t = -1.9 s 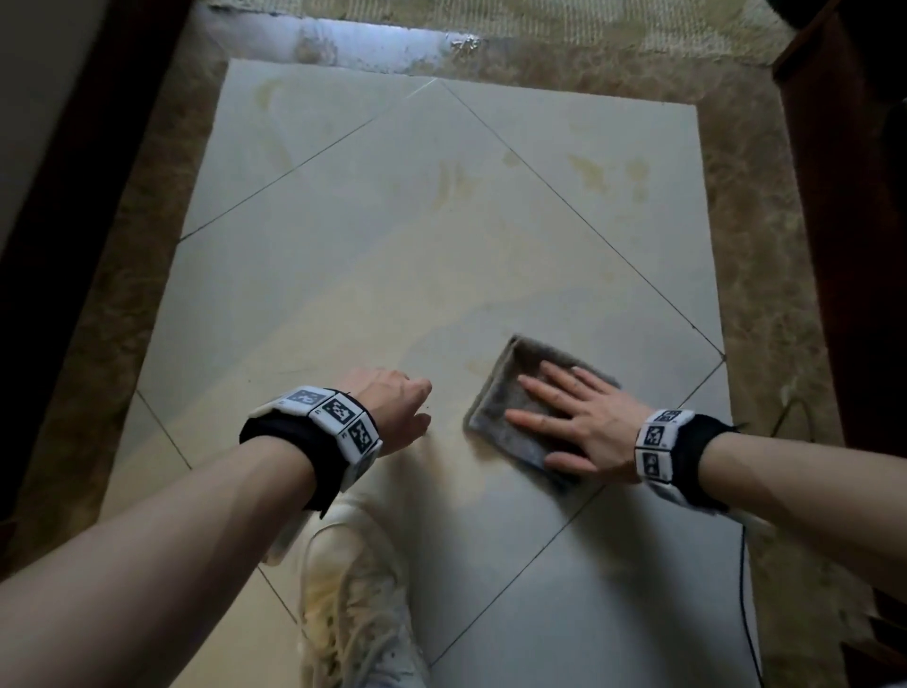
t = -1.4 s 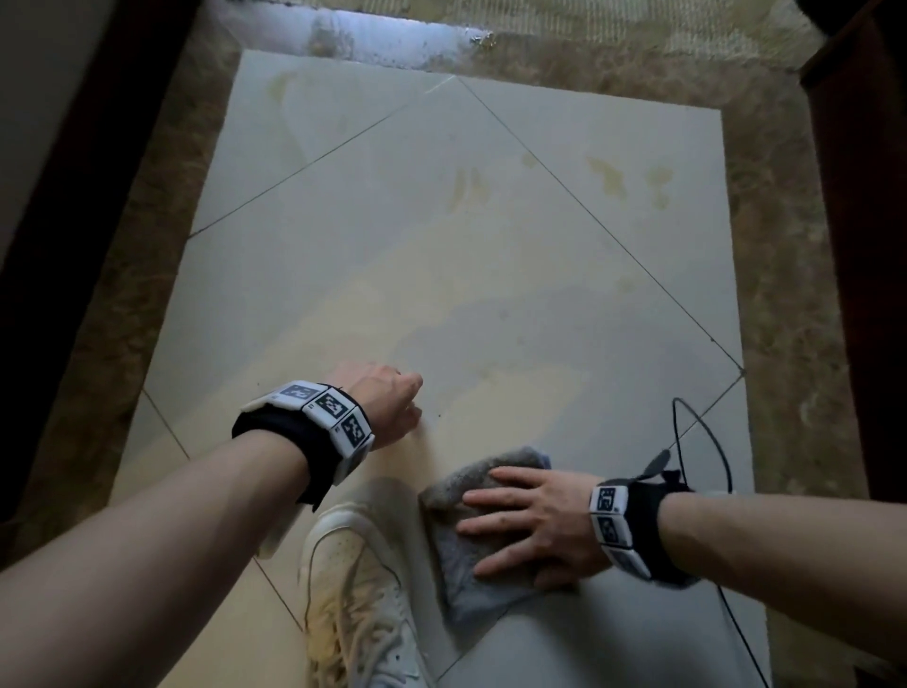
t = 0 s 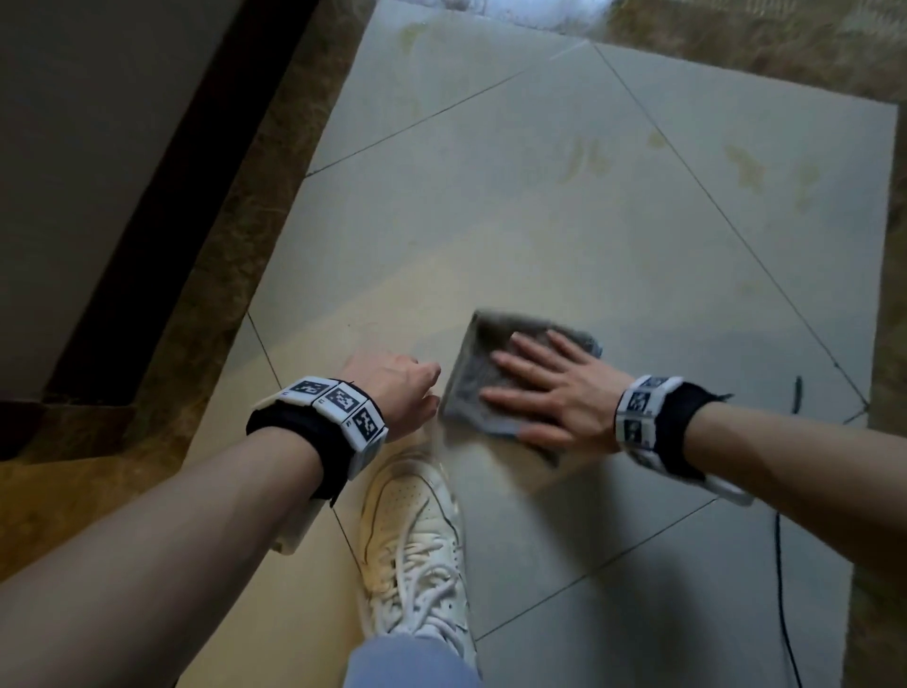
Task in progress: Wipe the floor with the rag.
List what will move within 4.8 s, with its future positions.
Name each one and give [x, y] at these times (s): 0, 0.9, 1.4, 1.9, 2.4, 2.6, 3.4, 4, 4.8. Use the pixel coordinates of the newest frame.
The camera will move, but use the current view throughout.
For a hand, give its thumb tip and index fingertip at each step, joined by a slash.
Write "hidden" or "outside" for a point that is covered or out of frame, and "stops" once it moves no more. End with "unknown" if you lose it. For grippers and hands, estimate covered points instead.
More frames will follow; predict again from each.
gray folded rag: [522, 380] [498, 322] [472, 334] [459, 306] [413, 343] [423, 301] [330, 330] [324, 289] [444, 295]
left hand: [441, 386]/[430, 373] [416, 367]/[408, 344] [406, 374]/[394, 348] [375, 352]/[365, 319] [345, 359]/[329, 336] [321, 368]/[309, 339] [286, 378]/[276, 352] [240, 353]/[220, 322] [414, 213]/[403, 175]
right hand: [517, 427]/[486, 388] [491, 359]/[464, 321] [463, 374]/[427, 339] [452, 345]/[420, 307] [420, 385]/[378, 347] [412, 344]/[383, 300] [315, 385]/[287, 338] [308, 333]/[286, 292] [426, 324]/[411, 284]

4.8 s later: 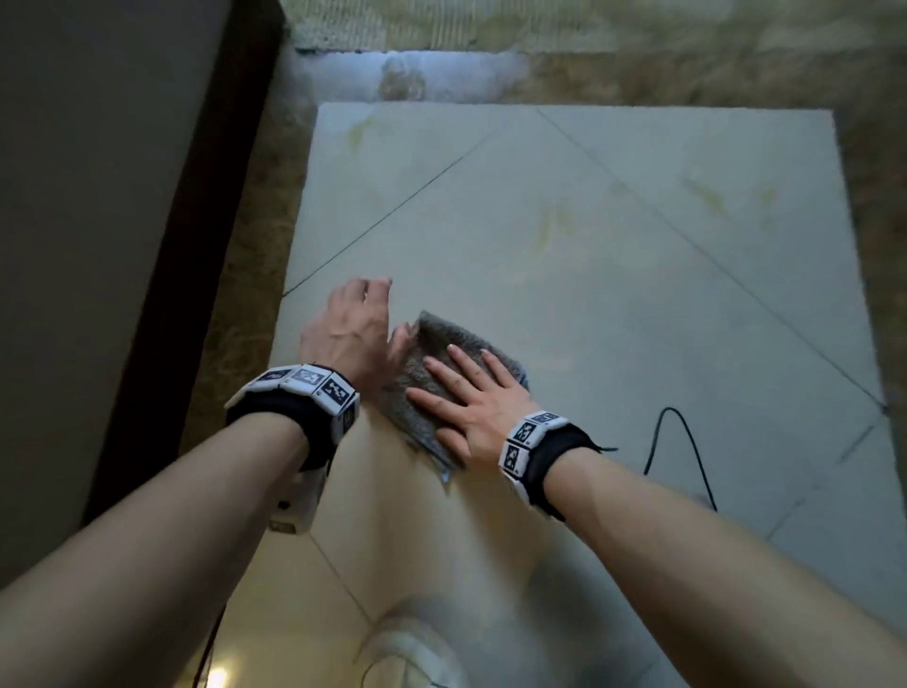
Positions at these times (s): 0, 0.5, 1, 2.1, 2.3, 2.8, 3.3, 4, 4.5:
gray folded rag: [449, 390] [629, 358] [625, 361] [634, 358] [673, 345] [689, 347] [810, 311] [800, 293] [708, 320]
left hand: [405, 325]/[385, 286] [576, 247]/[571, 210] [713, 175]/[708, 139] [693, 239]/[679, 221] [671, 239]/[664, 222] [638, 245]/[632, 231] [659, 269]/[646, 255] [646, 255]/[636, 239] [672, 256]/[664, 240]
right hand: [439, 425]/[414, 385] [616, 389]/[606, 333] [601, 392]/[601, 340] [608, 394]/[594, 335] [662, 364]/[643, 314] [643, 380]/[642, 329] [746, 322]/[780, 276] [738, 317]/[762, 262] [689, 369]/[667, 313]

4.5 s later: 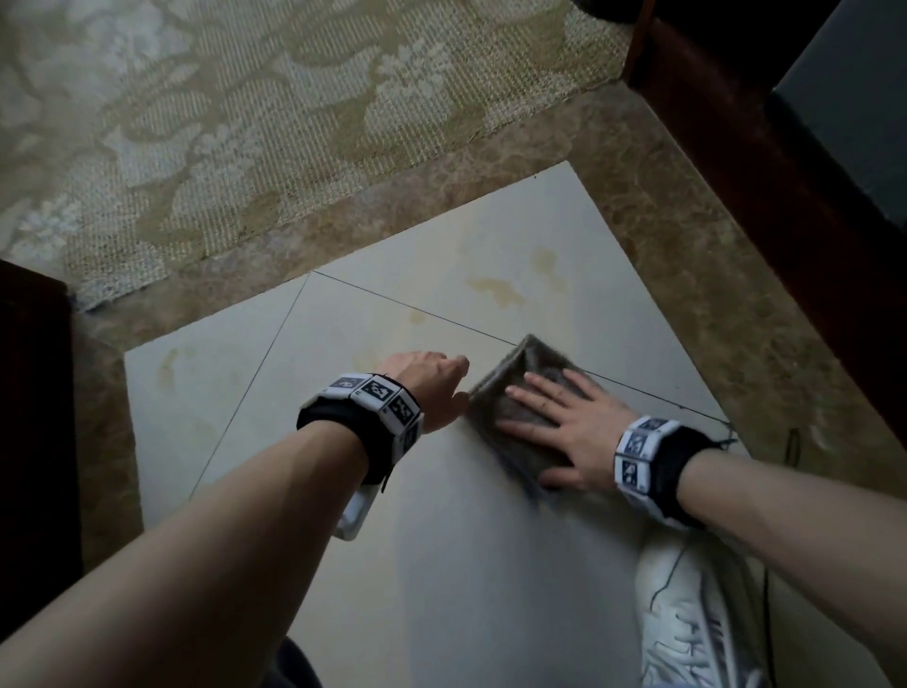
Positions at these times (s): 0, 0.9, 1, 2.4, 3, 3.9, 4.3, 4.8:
gray folded rag: [539, 414] [537, 366] [584, 318] [530, 294] [457, 397] [464, 278] [534, 196] [427, 359]
left hand: [469, 386]/[464, 362] [413, 384]/[410, 363] [403, 390]/[400, 370] [394, 362]/[391, 347] [380, 359]/[375, 345] [381, 313]/[374, 306] [391, 319]/[383, 312] [370, 337]/[363, 333]
right hand: [538, 478]/[505, 419] [527, 418]/[500, 357] [551, 359]/[545, 299] [521, 323]/[500, 290] [479, 463]/[427, 429] [452, 327]/[421, 289] [505, 237]/[502, 193] [420, 420]/[385, 378]

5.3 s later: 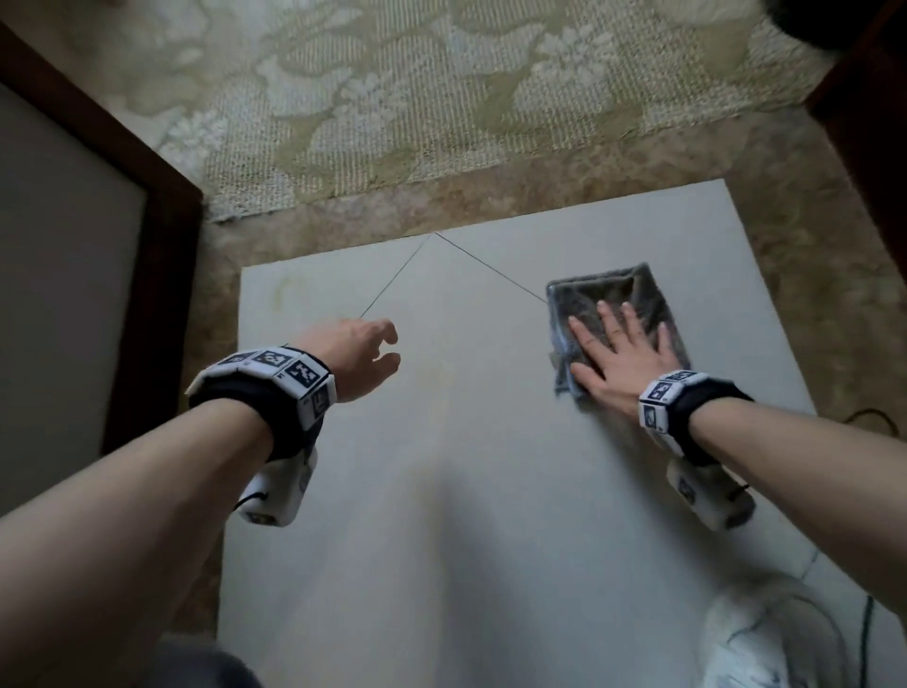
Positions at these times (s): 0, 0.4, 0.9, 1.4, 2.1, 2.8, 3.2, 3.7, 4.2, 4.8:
gray folded rag: [612, 332] [478, 518] [459, 530] [453, 414] [408, 443] [433, 329] [357, 435] [343, 324] [302, 331] [278, 338]
left hand: [398, 351]/[396, 337] [384, 390]/[384, 369] [396, 408]/[396, 387] [348, 395]/[345, 381] [304, 416]/[307, 395] [274, 440]/[276, 419] [270, 435]/[271, 419] [267, 437]/[269, 422] [228, 462]/[237, 444] [224, 470]/[229, 456]
right hand: [571, 364]/[572, 316] [499, 614]/[488, 556] [514, 584]/[472, 546] [443, 468]/[422, 425] [437, 476]/[376, 463] [414, 376]/[405, 313] [374, 511]/[341, 463] [335, 382]/[307, 335] [307, 376]/[273, 338] [288, 391]/[251, 354]

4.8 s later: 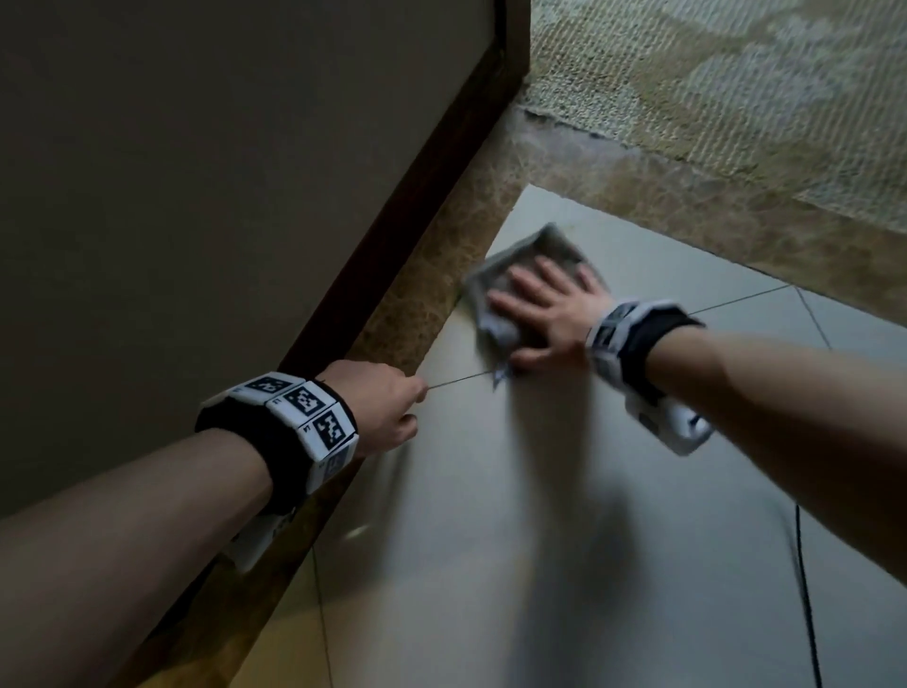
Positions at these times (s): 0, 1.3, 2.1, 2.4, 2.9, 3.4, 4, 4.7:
gray folded rag: [536, 295] [611, 429] outside outside outside outside outside [535, 648]
left hand: [424, 412]/[424, 390] [485, 416]/[486, 388] [688, 571]/[689, 525] [731, 636]/[739, 592] [770, 666]/[783, 624] outside [616, 660]/[622, 609] outside
right hand: [511, 359]/[493, 291] [582, 487]/[554, 417] outside/[853, 686] outside outside outside outside outside/[491, 619]

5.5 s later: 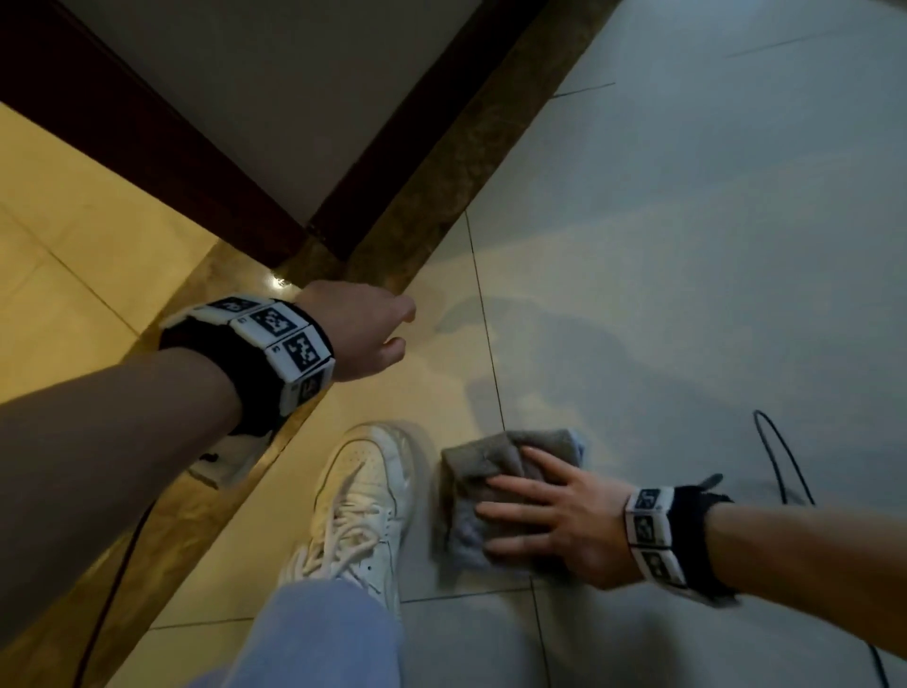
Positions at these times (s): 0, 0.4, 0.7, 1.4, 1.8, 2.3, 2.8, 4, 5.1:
gray folded rag: [510, 499] [578, 316] [575, 317] [435, 554] [503, 566] [565, 684] outside outside outside
left hand: [412, 337]/[415, 307] [365, 339]/[364, 311] [361, 392]/[368, 363] [363, 446]/[379, 412] [381, 518]/[404, 482] [461, 600]/[491, 563] [512, 661]/[540, 621] outside outside
right hand: [567, 566]/[499, 540] [581, 368]/[541, 319] [570, 370]/[539, 318] [432, 642]/[408, 559] [442, 606]/[460, 527] outside/[534, 642] outside outside outside

